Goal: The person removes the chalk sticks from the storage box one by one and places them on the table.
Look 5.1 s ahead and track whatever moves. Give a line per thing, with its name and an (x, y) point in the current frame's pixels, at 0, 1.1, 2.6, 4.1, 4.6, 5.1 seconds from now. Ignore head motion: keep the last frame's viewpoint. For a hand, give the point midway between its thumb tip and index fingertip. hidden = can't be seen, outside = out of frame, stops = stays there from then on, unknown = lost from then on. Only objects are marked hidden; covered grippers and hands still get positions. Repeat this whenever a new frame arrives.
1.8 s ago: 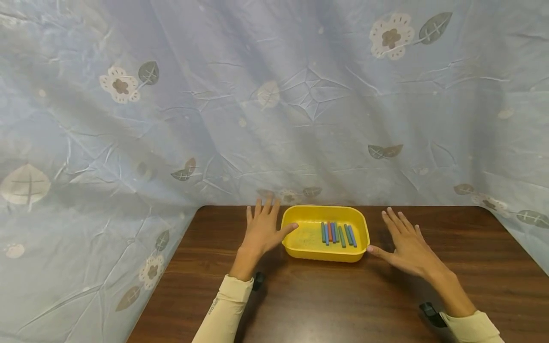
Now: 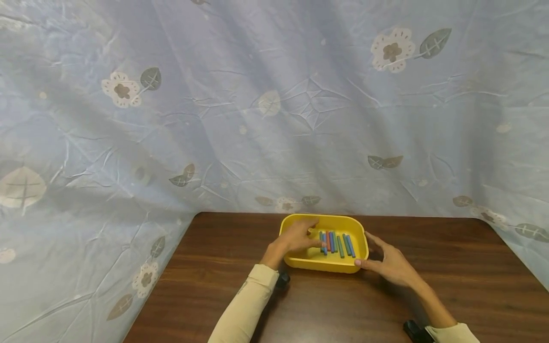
teal green chalk stick: (322, 240) (321, 242) (325, 234) (357, 286) (361, 294) (360, 296)
left hand: (322, 231) (322, 240) (327, 234) (358, 284) (360, 293) (361, 295)

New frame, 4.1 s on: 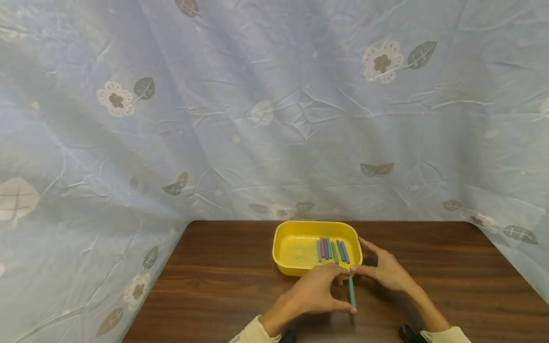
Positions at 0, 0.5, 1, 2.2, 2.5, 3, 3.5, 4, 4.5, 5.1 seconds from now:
teal green chalk stick: (352, 293) (356, 301) (355, 302) (354, 309) stops
left hand: (353, 291) (356, 299) (356, 301) (355, 310) (355, 310) (356, 295) (343, 256) (330, 241) (323, 241) (321, 245)

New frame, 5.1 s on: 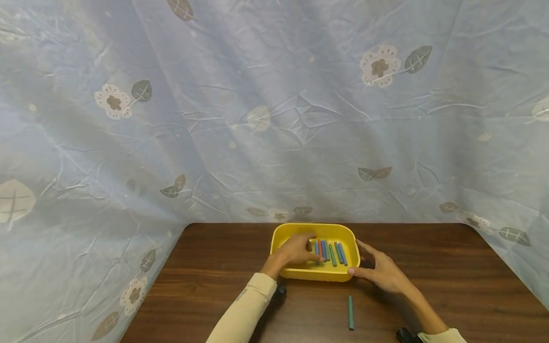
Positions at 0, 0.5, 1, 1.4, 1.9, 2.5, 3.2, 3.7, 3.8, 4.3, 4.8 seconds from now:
light blue chalk stick: (317, 249) (317, 249) (317, 252) (317, 252) (319, 251) (328, 252) (338, 266) (343, 276) (344, 279) (347, 290) (346, 296)
left hand: (319, 247) (319, 257) (319, 253) (319, 253) (320, 251) (330, 252) (341, 264) (345, 274) (347, 277) (351, 289) (350, 294)

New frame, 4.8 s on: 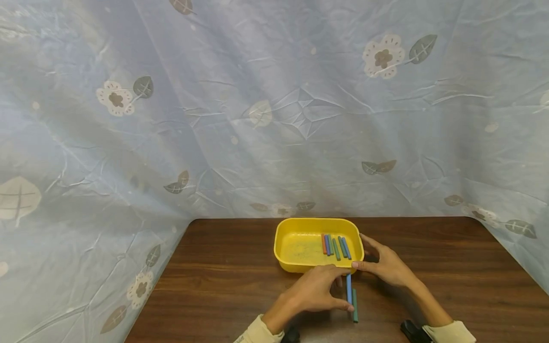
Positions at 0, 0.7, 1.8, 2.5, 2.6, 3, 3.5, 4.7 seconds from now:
light blue chalk stick: (349, 290) (349, 297) (350, 305) stops
left hand: (354, 288) (350, 297) (353, 304) (354, 303) (354, 303) (355, 303) (348, 275) (327, 233)

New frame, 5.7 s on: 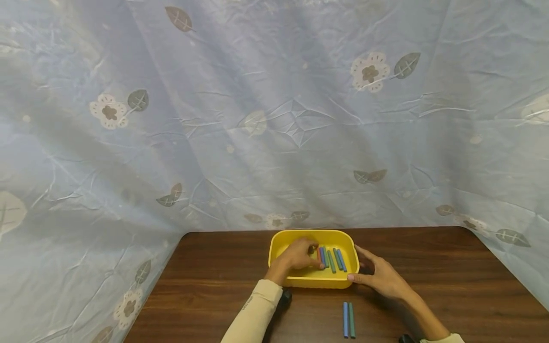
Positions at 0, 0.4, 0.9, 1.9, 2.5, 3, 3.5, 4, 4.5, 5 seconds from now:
red chalk stick: (319, 255) (320, 256) (318, 256) (319, 255) (323, 255) (326, 262) (327, 271) (331, 286) (336, 301) (339, 311)
left hand: (320, 259) (320, 257) (320, 259) (321, 255) (323, 254) (327, 262) (328, 270) (332, 284) (337, 300) (339, 310)

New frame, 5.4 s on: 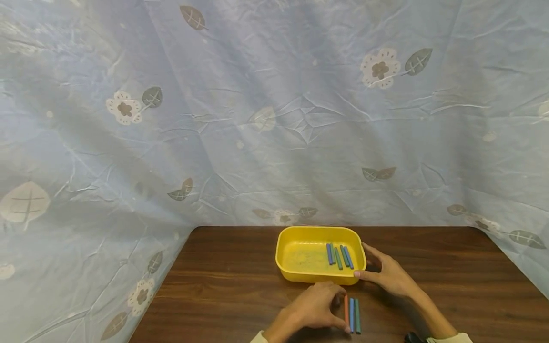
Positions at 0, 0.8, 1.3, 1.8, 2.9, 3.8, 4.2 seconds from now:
left hand: (347, 310) (348, 314) (349, 315) (348, 315) (350, 299) (343, 252) (336, 245)

